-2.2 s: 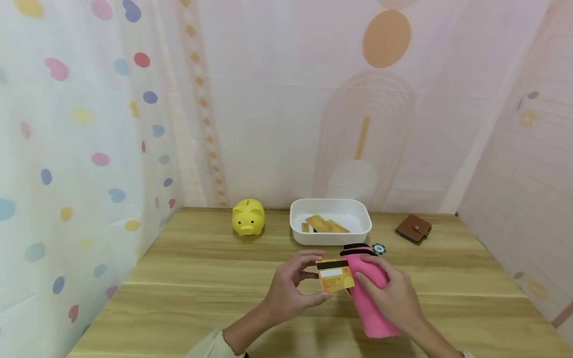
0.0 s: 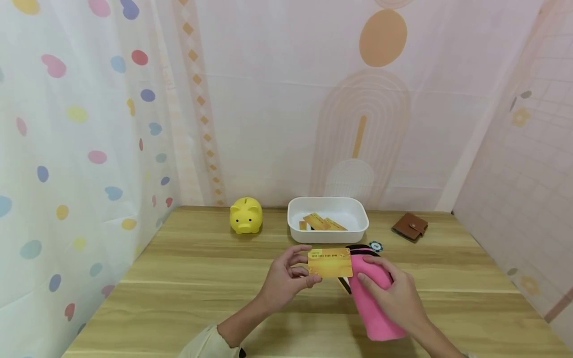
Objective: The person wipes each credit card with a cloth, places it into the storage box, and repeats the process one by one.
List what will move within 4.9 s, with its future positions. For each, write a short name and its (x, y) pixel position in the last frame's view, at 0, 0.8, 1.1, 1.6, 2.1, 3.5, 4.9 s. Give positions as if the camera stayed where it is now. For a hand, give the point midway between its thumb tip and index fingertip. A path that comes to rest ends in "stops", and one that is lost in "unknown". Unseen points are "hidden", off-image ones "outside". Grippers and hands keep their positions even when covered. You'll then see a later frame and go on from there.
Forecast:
pink cloth with black trim: (375, 292) (372, 287) (374, 287) (374, 286) (370, 284) (349, 280) (361, 265)
gold credit card: (329, 263) (327, 258) (331, 263) (331, 267) (330, 266) (323, 270) (322, 242)
left hand: (303, 260) (303, 261) (305, 264) (306, 271) (307, 269) (310, 270) (298, 245)
right hand: (345, 265) (347, 260) (349, 260) (348, 260) (345, 261) (327, 260) (338, 243)

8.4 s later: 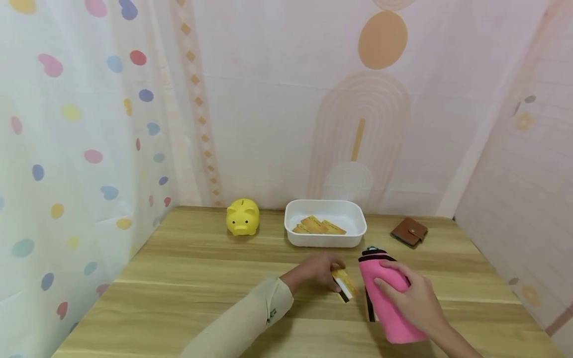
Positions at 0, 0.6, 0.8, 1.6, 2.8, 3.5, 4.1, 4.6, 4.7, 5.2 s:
pink cloth with black trim: (389, 295) (386, 297) (382, 297) (374, 296) (356, 282) (347, 282) (345, 282) (352, 279) (355, 279) (363, 277)
gold credit card: (345, 284) (340, 286) (337, 286) (328, 289) (317, 266) (320, 269) (320, 270) (323, 268) (324, 267) (325, 263)
left hand: (328, 277) (320, 281) (315, 283) (308, 281) (294, 261) (306, 265) (306, 268) (303, 268) (302, 267) (298, 263)
right hand: (361, 269) (358, 271) (355, 270) (345, 269) (330, 256) (321, 259) (322, 259) (332, 257) (333, 256) (341, 254)

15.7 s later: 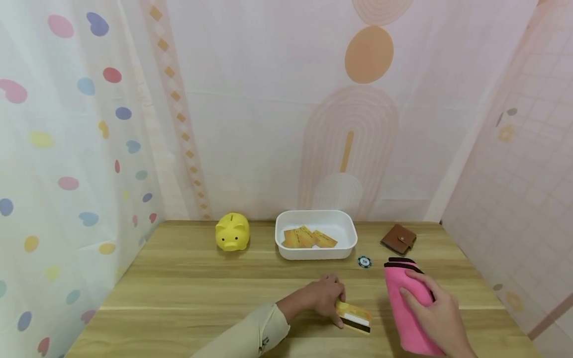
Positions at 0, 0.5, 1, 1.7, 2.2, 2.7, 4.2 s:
pink cloth with black trim: (412, 305) (403, 307) (384, 311) (373, 306) (365, 300) (353, 298) (367, 295)
gold credit card: (354, 317) (352, 311) (346, 300) (338, 283) (335, 280) hidden (335, 278)
left hand: (329, 312) (327, 305) (324, 290) (321, 278) (321, 278) (322, 280) (315, 280)
right hand: (388, 277) (378, 278) (360, 282) (349, 280) (345, 278) (332, 280) (347, 274)

